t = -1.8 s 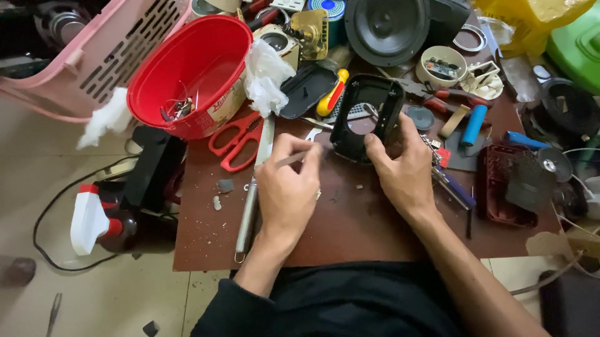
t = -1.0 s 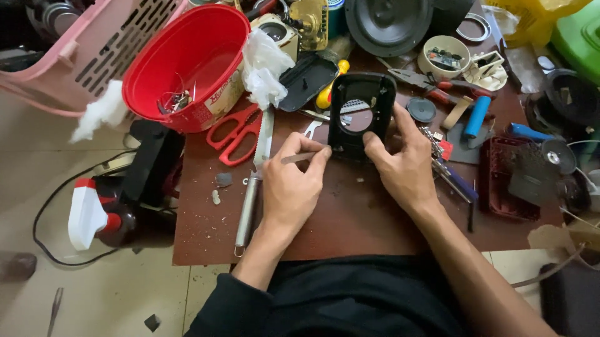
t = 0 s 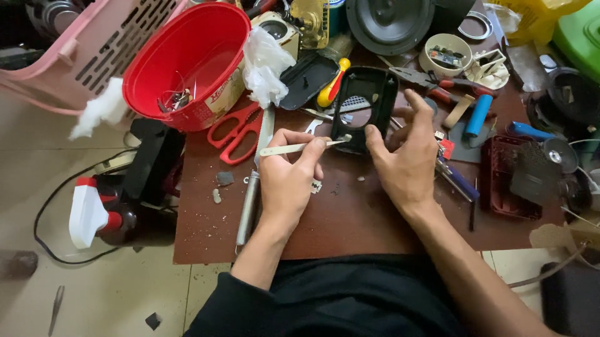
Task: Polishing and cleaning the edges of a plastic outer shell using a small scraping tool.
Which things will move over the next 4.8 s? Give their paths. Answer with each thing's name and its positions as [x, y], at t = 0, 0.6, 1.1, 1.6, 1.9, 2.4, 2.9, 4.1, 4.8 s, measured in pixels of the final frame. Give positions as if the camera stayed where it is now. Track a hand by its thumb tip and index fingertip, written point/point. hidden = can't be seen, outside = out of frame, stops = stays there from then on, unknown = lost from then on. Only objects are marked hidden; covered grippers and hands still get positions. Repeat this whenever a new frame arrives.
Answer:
black plastic shell with round hole: [364, 110] [361, 115] [361, 115] [361, 115] [361, 115] [354, 125] [367, 114] [363, 112] [360, 114]
flat metal tweezers: [302, 147] [303, 147] [305, 147] [303, 149] [295, 145] [297, 154] [304, 154] [324, 153] [327, 154]
tiny grey cleaning wad: [348, 138] [351, 145] [353, 142] [351, 144] [342, 136] [337, 144] [347, 146] [358, 145] [360, 147]
left hand: [324, 140]/[318, 142] [326, 142]/[319, 141] [333, 144]/[323, 139] [328, 144]/[321, 144] [317, 136]/[311, 137] [319, 145]/[315, 148] [323, 149]/[318, 151] [343, 147]/[335, 150] [346, 148]/[338, 149]
right hand: [372, 129]/[412, 90] [349, 146]/[354, 139] [349, 146]/[354, 140] [344, 151]/[358, 134] [362, 135]/[395, 112] [362, 143]/[381, 113] [377, 132]/[396, 103] [375, 133]/[394, 111] [373, 135]/[392, 113]

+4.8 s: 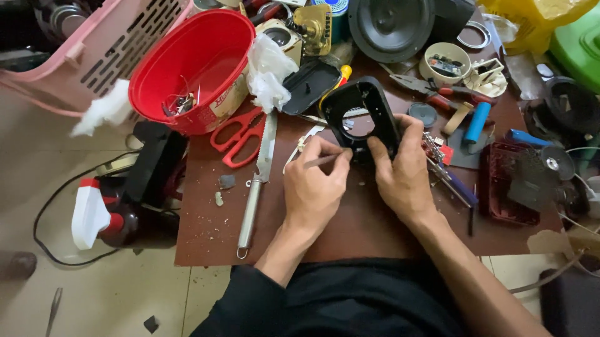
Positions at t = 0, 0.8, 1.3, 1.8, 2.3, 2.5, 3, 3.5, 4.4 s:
flat metal tweezers: [329, 158] [325, 160] [326, 160] [327, 157] [331, 158] [325, 160] [323, 160] [312, 162] [325, 167]
tiny grey cleaning wad: [361, 152] [358, 152] [356, 151] [353, 148] [360, 149] [356, 149] [354, 151] [345, 156] hidden
left hand: [348, 153]/[339, 154] [343, 152]/[335, 155] [343, 153]/[338, 155] [340, 151]/[336, 154] [347, 152]/[341, 156] [342, 152]/[335, 155] [340, 153]/[333, 156] [331, 154]/[325, 159] [339, 158]/[340, 154]

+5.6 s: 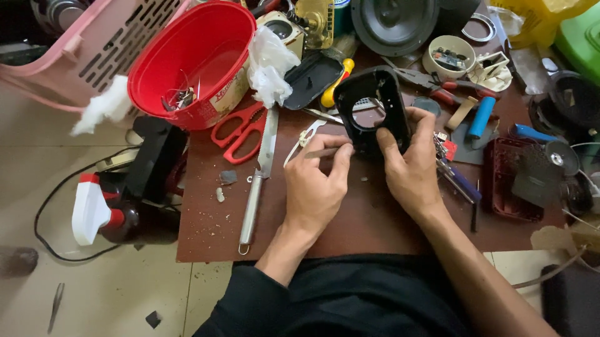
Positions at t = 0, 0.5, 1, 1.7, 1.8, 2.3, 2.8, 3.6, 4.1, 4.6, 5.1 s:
flat metal tweezers: [329, 152] [332, 152] [335, 151] [333, 152] [331, 151] [341, 147] [344, 150] [338, 149] [338, 152] [335, 148] [334, 148]

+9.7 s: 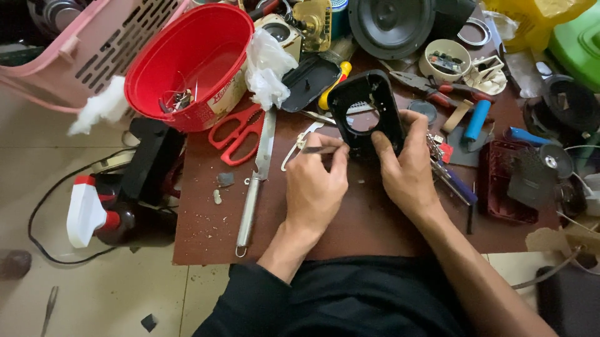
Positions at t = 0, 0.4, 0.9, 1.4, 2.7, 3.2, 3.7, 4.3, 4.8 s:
black plastic shell with round hole: [367, 114] [367, 115] [366, 114] [368, 114] [372, 113] [386, 110] [373, 114] [367, 119] [368, 117]
flat metal tweezers: [327, 150] [324, 148] [324, 148] [323, 149] [344, 162] [314, 155] [378, 189] [374, 168] [371, 164]
tiny grey cleaning wad: hidden hidden hidden hidden hidden [355, 145] [339, 142] stops
left hand: [343, 147]/[340, 146] [345, 146]/[335, 145] [343, 146]/[336, 145] [344, 151]/[336, 147] [369, 162]/[363, 159] [343, 145]/[337, 147] [369, 168]/[372, 144] [362, 164]/[354, 164] [361, 164]/[355, 158]
right hand: [379, 134]/[397, 115] [380, 134]/[398, 114] [379, 134]/[398, 115] [379, 132]/[398, 113] [382, 126]/[405, 115] [398, 121]/[411, 101] [393, 124]/[402, 96] [381, 129]/[396, 97] [382, 128]/[396, 98]

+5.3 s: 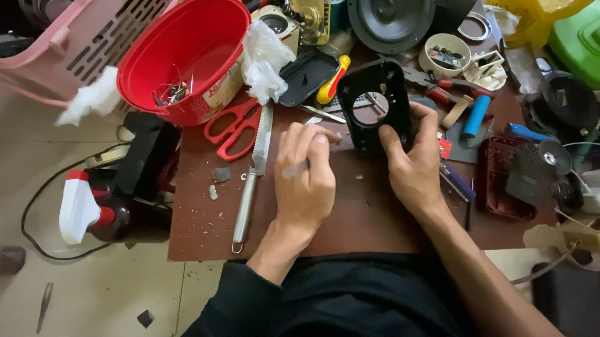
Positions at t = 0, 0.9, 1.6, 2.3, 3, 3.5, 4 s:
flat metal tweezers: [302, 167] [325, 153] stops
left hand: [320, 135]/[336, 142] [356, 146]/[356, 143] [351, 147]/[353, 142] [351, 146]/[352, 141] [349, 144]/[351, 141] [354, 142]/[352, 140] [349, 145]/[352, 145]

